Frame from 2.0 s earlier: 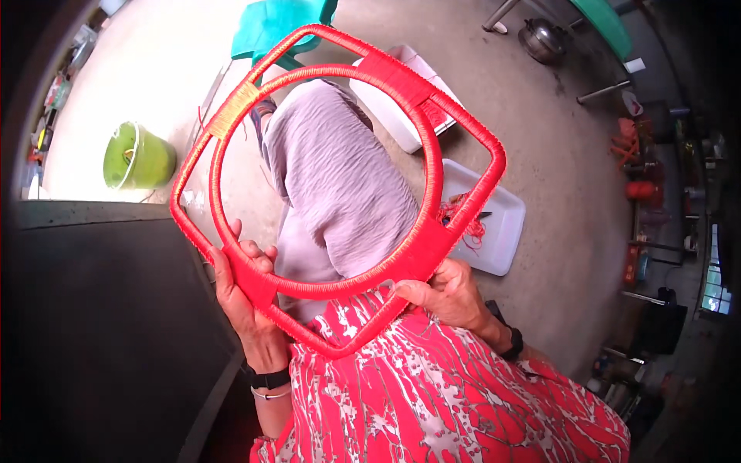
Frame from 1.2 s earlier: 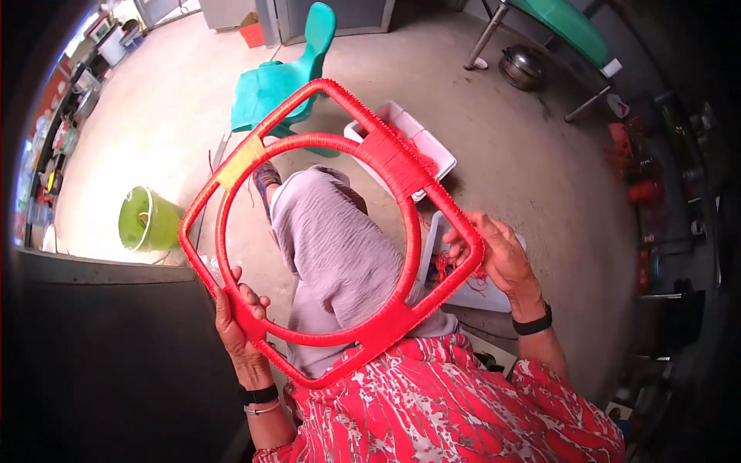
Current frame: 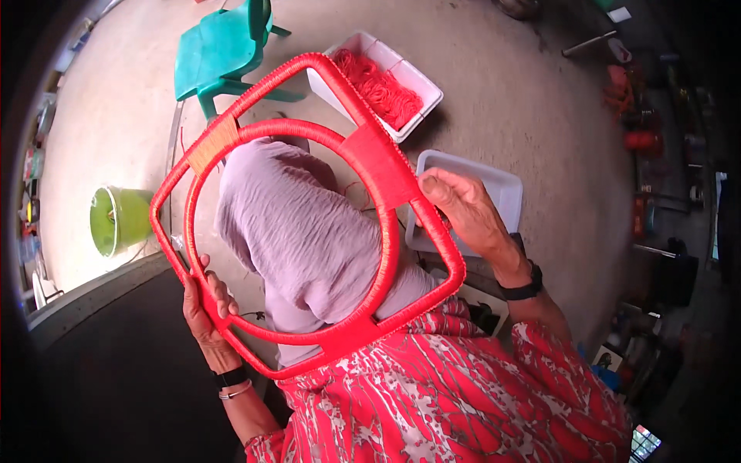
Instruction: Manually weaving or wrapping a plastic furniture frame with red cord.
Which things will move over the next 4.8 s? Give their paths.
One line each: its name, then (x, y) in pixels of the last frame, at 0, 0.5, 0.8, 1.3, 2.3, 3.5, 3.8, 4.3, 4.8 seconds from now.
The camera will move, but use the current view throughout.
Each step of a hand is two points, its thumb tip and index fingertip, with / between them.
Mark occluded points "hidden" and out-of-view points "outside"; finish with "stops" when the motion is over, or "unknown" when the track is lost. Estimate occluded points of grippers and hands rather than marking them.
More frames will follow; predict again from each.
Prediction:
red cord-wrapped frame: (294, 228) (295, 234) (291, 229) (288, 222) (291, 235) (305, 229) (309, 230) (311, 229) (316, 223)
left hand: (184, 277)/(205, 254) (178, 278)/(200, 255) (182, 269)/(202, 248) (188, 259)/(207, 241) (188, 274)/(209, 254) (172, 279)/(219, 240) (167, 285)/(216, 245) (185, 275)/(215, 252) (180, 288)/(204, 271)
right hand: (425, 178)/(414, 199) (407, 191)/(405, 208) (443, 201)/(421, 224) (430, 177)/(410, 187) (411, 187)/(405, 209) (479, 182)/(461, 217) (488, 182)/(470, 215) (492, 184)/(474, 216) (496, 187)/(487, 219)

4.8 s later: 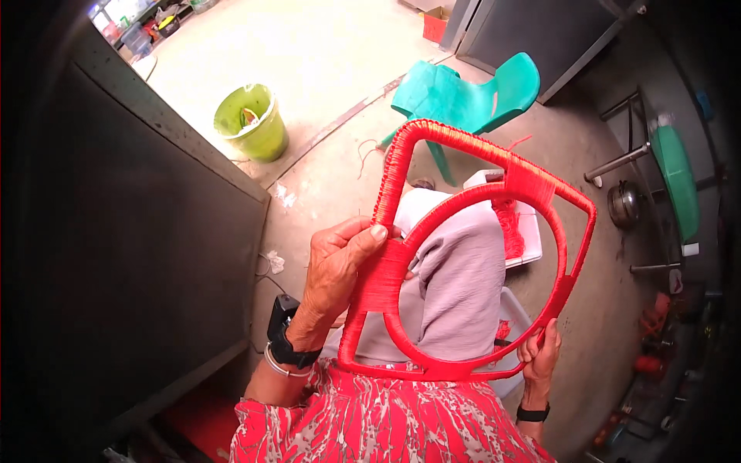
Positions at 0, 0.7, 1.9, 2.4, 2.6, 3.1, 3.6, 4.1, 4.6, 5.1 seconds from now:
red cord-wrapped frame: (476, 270) (480, 275) (497, 279) (495, 278) (494, 279) (495, 276) (492, 276) (492, 276) (487, 276) (484, 268)
left hand: (381, 226)/(394, 232) (369, 236)/(385, 247) (435, 218)/(433, 217) (423, 210)/(431, 220) (426, 211)/(433, 219) (424, 210)/(433, 217) (415, 218)/(427, 225) (410, 228)/(415, 233) (393, 230)/(396, 233) (385, 217)/(383, 223)
right hand: (557, 320)/(538, 338) (559, 324)/(539, 342) (560, 348)/(540, 368) (561, 346)/(543, 368) (561, 346)/(543, 366) (563, 347)/(546, 364) (561, 347)/(545, 363) (560, 344)/(544, 359) (550, 340)/(535, 357) (543, 334)/(526, 346)

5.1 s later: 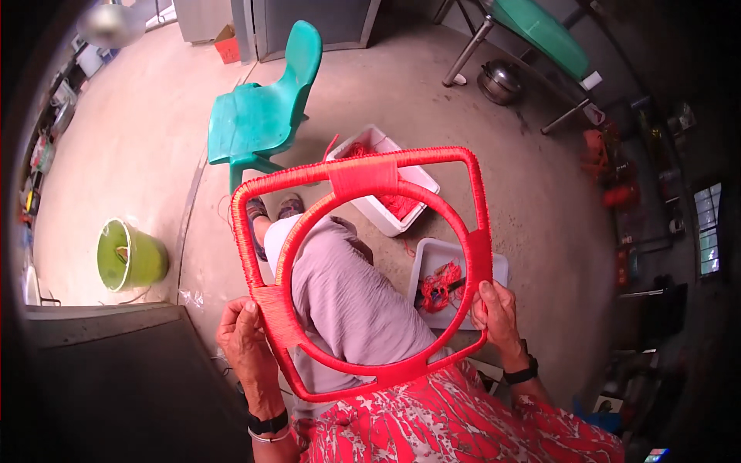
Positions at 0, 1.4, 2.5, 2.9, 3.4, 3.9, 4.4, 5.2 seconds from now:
red cord-wrapped frame: (373, 275) (371, 278) (374, 273) (345, 245) (364, 249) (389, 266) (383, 254) (338, 280)
left hand: (247, 303)/(252, 306) (239, 291)/(245, 293) (272, 358)/(272, 313) (229, 418)/(226, 350) (370, 352)/(394, 324) (413, 343)/(414, 286) (256, 327)/(253, 307) (238, 342)/(234, 317)
right hand: (486, 283)/(477, 301) (484, 273)/(461, 293) (512, 269)/(490, 292) (511, 217)/(482, 240) (517, 372)/(444, 233) (468, 297)/(433, 259) (471, 305)/(437, 260) (441, 340)/(420, 330)

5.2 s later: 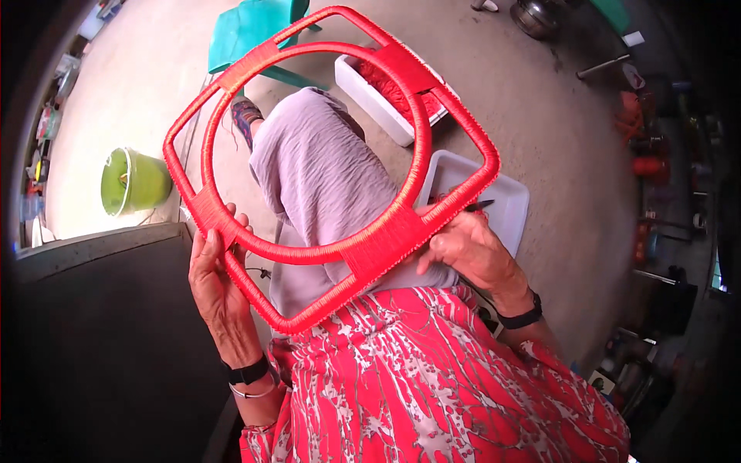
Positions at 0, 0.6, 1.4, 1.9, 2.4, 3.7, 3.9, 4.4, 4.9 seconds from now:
red cord-wrapped frame: (317, 155) (312, 167) (302, 164) (304, 178) (305, 178) (446, 102) (525, 83) (543, 71) (534, 87)
left hand: (209, 230)/(212, 207) (203, 252)/(202, 227) (194, 269)/(188, 240) (204, 267)/(201, 243) (216, 265)/(212, 244) (333, 142)/(340, 119) (420, 79)/(427, 67) (423, 95)/(434, 77) (437, 128)/(442, 113)
right hand: (435, 238)/(412, 225) (417, 263)/(412, 275) (418, 265)/(421, 282) (416, 264)/(410, 279) (407, 259)/(413, 275) (544, 187)/(510, 168) (599, 182)/(577, 157) (615, 188)/(595, 161) (619, 190)/(595, 163)

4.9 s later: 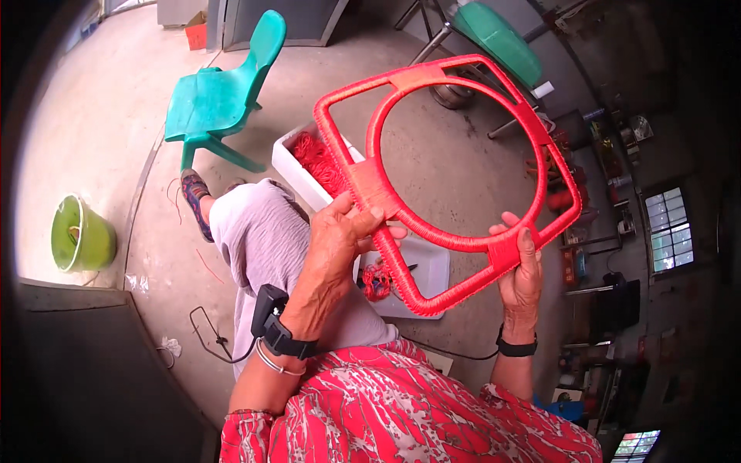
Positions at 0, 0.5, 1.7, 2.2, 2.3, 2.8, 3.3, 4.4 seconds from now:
red cord-wrapped frame: (455, 167) (449, 153) (390, 198) (391, 206) (397, 209) (403, 212) (424, 203) (192, 183)
left hand: (381, 209)/(383, 196) (364, 228)/(358, 208) (240, 345)/(242, 326) (197, 350)/(199, 338) (182, 327)/(184, 313) (134, 317)/(139, 298) (209, 339)/(194, 316) (202, 462)/(184, 397)
right hand: (530, 230)/(509, 215) (512, 246)/(491, 223) (423, 224)/(411, 222) (429, 229)/(416, 227) (432, 231)/(419, 228) (440, 237)/(425, 234) (464, 249)/(450, 239) (285, 113)/(255, 125)

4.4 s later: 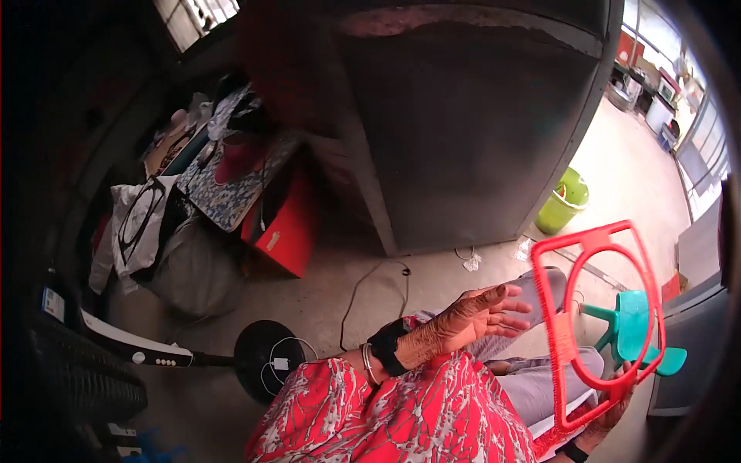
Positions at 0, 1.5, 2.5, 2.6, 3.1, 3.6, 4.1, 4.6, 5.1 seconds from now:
red cord-wrapped frame: (606, 322) (445, 275) (249, 249) (247, 244) (236, 206) (217, 149) (218, 129) (233, 135) (233, 141)
left hand: (502, 286)/(522, 293) (338, 283)/(349, 267) (197, 321)/(193, 300) (196, 317)/(192, 297) (203, 278)/(198, 262) (196, 205)/(193, 199) (205, 172)/(205, 166) (222, 170)/(227, 164) (177, 215)/(173, 213)
right hand: (635, 382)/(630, 364) (523, 262)/(501, 270) (553, 255)/(542, 260) (554, 257)/(543, 263) (566, 283)/(560, 287) (580, 300)/(575, 303) (584, 312)/(579, 314) (585, 329)/(584, 321) (586, 298)/(582, 295)

